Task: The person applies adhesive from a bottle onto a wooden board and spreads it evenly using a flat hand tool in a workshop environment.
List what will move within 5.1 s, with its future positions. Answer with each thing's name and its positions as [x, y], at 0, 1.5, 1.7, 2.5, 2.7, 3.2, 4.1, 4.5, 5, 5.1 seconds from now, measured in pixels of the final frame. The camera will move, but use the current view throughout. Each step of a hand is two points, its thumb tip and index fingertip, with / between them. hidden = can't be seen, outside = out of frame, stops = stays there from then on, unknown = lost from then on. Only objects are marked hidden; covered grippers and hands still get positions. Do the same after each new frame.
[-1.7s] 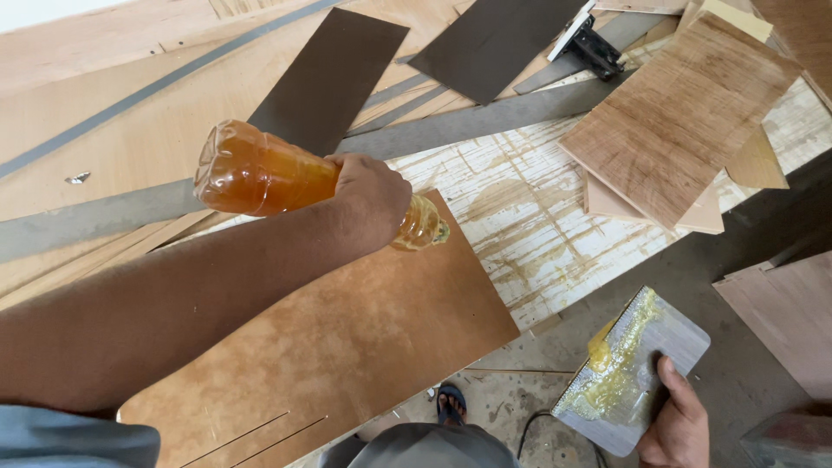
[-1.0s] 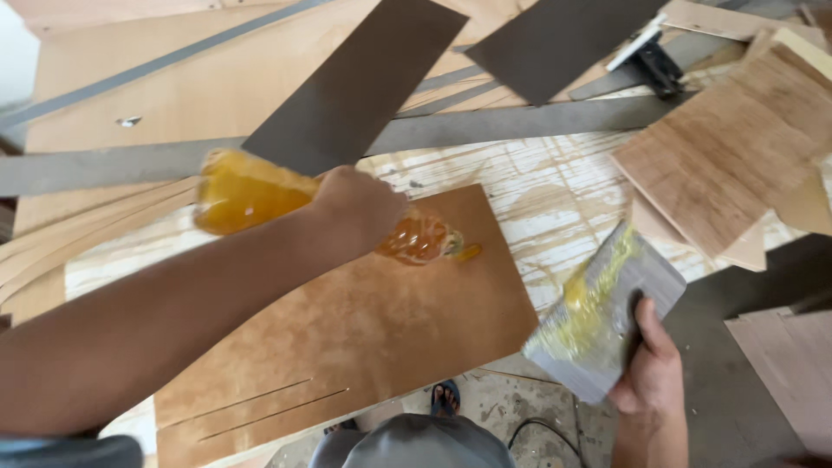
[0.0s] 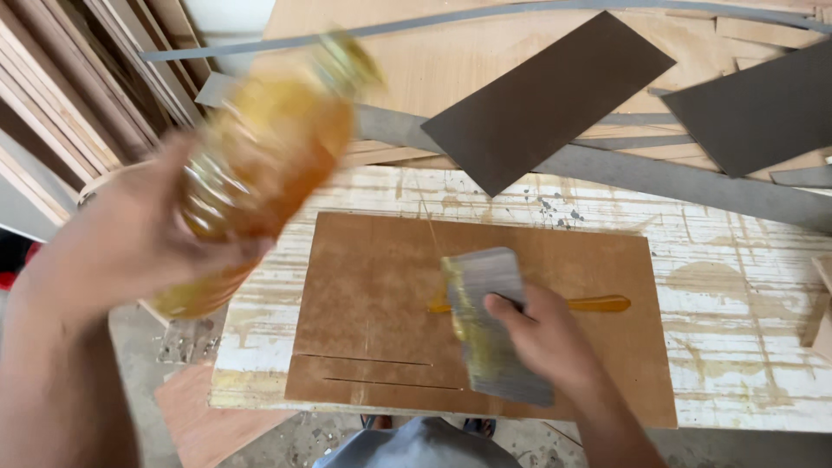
plastic bottle of amber adhesive: [260, 169] [346, 39] [352, 70] stops
flat gray glue spreader: [495, 326] [583, 379] [604, 377] [628, 317] [632, 312] [645, 298] outside [602, 296] [640, 428] [642, 451]
left hand: [260, 257]/[246, 130] [356, 67]/[312, 40] [342, 72]/[298, 46] [353, 286]/[331, 265] stops
right hand: [488, 303]/[486, 312] [657, 381]/[634, 369] [623, 382]/[633, 359] [647, 343]/[606, 313] [639, 351]/[603, 308] [640, 330]/[610, 291] outside/[640, 450] [593, 332]/[574, 289] [657, 465]/[590, 412] outside/[597, 438]

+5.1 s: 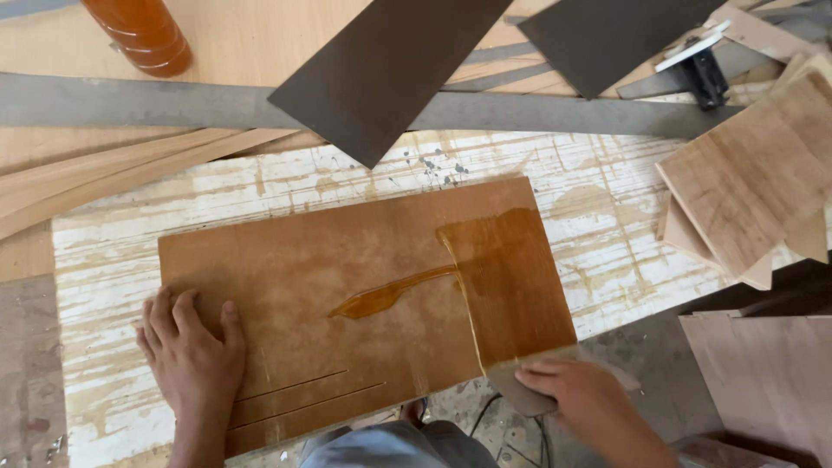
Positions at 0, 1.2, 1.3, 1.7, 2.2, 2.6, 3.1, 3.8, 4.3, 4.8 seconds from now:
flat gray glue spreader: [556, 380] [480, 402] [441, 351] [425, 260] outside [357, 290] [390, 352] [360, 365] [399, 316] outside
left hand: [232, 316]/[195, 303] [176, 326]/[158, 277] [174, 324]/[157, 276] [180, 321]/[152, 278] [176, 320]/[146, 278] [177, 321]/[144, 279] [180, 323]/[146, 280] [178, 319]/[147, 279] [179, 319]/[146, 279] [167, 319]/[139, 275]
right hand: [575, 410]/[519, 380] [497, 431]/[453, 395] [464, 375]/[423, 327] [425, 289]/[392, 268] outside/[414, 462] [361, 320]/[325, 295] [392, 381]/[354, 354] [389, 390]/[368, 369] [409, 355]/[383, 323] outside

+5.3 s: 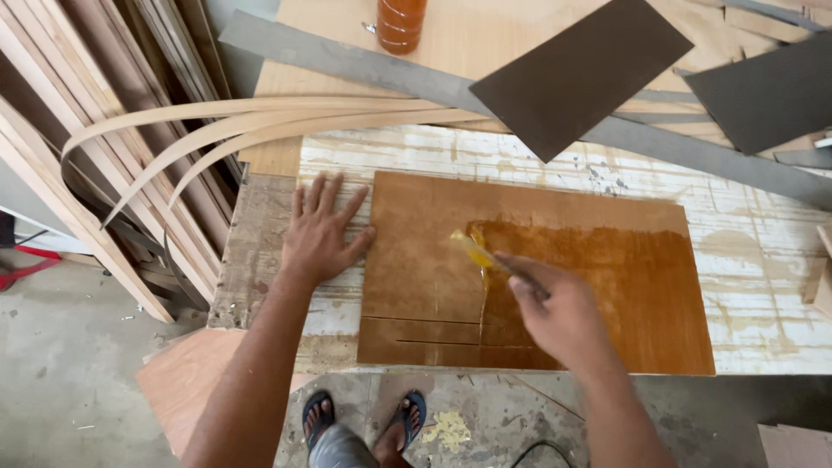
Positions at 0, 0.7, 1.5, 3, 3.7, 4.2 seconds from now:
flat gray glue spreader: [510, 268] [476, 212] [511, 354] [433, 204] [430, 385] [552, 223]
left hand: [378, 242]/[369, 199] [383, 253]/[377, 214] [383, 255]/[378, 214] [384, 253]/[352, 224] [358, 242]/[376, 227] [374, 249]/[376, 235]
right hand: [516, 293]/[493, 264] [469, 239]/[447, 206] [508, 391]/[473, 349] [427, 222]/[412, 212] [433, 412]/[395, 390] [551, 253]/[554, 239]

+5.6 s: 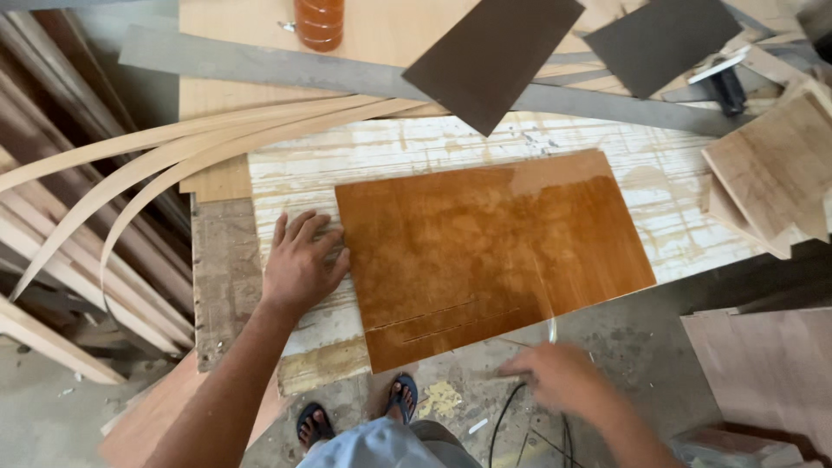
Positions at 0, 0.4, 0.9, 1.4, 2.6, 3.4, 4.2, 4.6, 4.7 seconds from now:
flat gray glue spreader: [539, 368] [642, 251] [586, 179] [589, 173] [581, 183] [603, 175] [644, 342] [559, 192] [549, 186]
left hand: [346, 260]/[342, 243] [348, 259]/[340, 239] [345, 252]/[320, 215] [337, 254]/[314, 217] [350, 248]/[330, 215] [346, 252]/[322, 215] stops
right hand: [535, 390]/[499, 383] [637, 267]/[638, 256] [588, 206]/[570, 174] [588, 197]/[566, 175] [580, 204]/[560, 178] [606, 197]/[577, 176] [667, 345]/[634, 339] [562, 221]/[540, 192] [548, 210]/[527, 183]

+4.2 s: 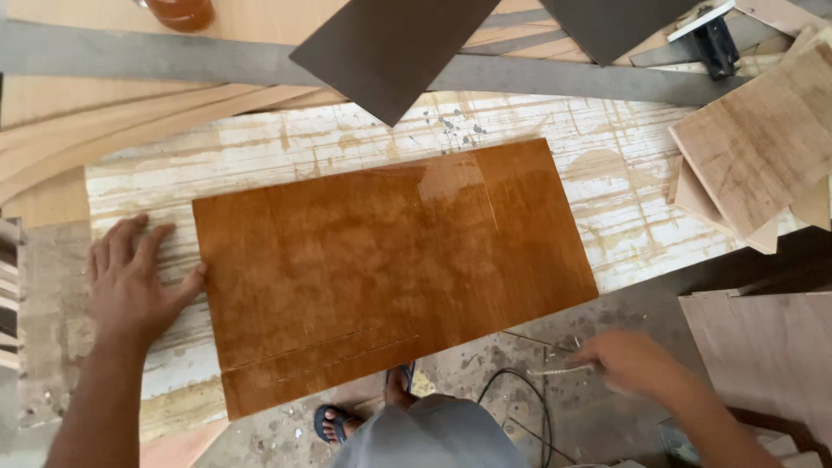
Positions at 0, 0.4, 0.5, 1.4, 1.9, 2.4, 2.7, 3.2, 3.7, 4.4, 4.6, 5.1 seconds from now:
flat gray glue spreader: [572, 365] [469, 192] [462, 183] [460, 184] [456, 173] [462, 202] [432, 209] [509, 239] [537, 357] [528, 172] [525, 181] [561, 355]
right hand: [597, 371]/[562, 360] [476, 225]/[443, 194] [464, 211]/[434, 181] [463, 201]/[438, 183] [483, 199]/[470, 189] [485, 228]/[440, 217] [451, 257]/[451, 255] [531, 282]/[519, 272] [563, 377]/[523, 370] [557, 191]/[524, 168] [550, 203]/[512, 181] [586, 369]/[553, 362]

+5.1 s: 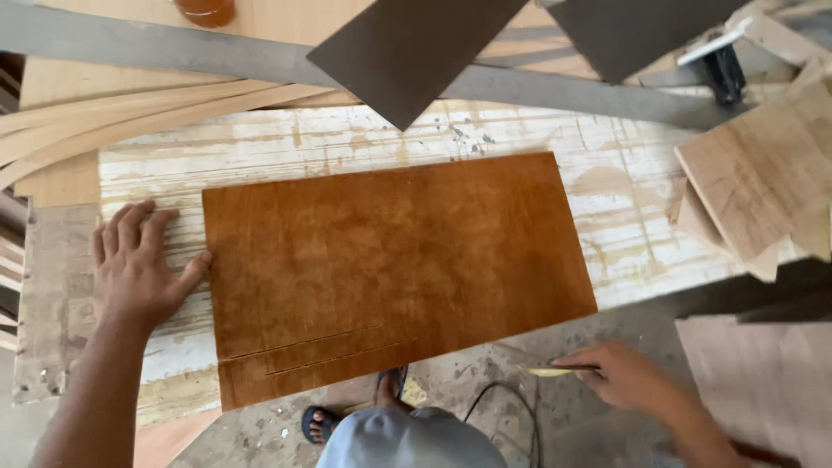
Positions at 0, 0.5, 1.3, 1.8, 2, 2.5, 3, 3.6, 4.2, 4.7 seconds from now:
flat gray glue spreader: [562, 368] [373, 220] [372, 235] [406, 287] [402, 275] [429, 339] [556, 324] [540, 187] [524, 341] [580, 378]
left hand: [210, 260]/[178, 221] [218, 263]/[176, 219] [216, 264]/[178, 221] [215, 265]/[178, 221] [215, 263]/[177, 222] [216, 264]/[179, 220] [209, 259]/[180, 217] [219, 262]/[183, 220] [209, 260]/[177, 216] [180, 296]/[189, 311]
right hand: [586, 384]/[553, 375] [371, 244]/[344, 225] [403, 259]/[386, 252] [432, 319]/[379, 307] [427, 318]/[425, 316] [441, 383]/[401, 365] [570, 353]/[562, 356] [555, 205]/[552, 200] [555, 365]/[517, 338] [597, 381]/[589, 360]

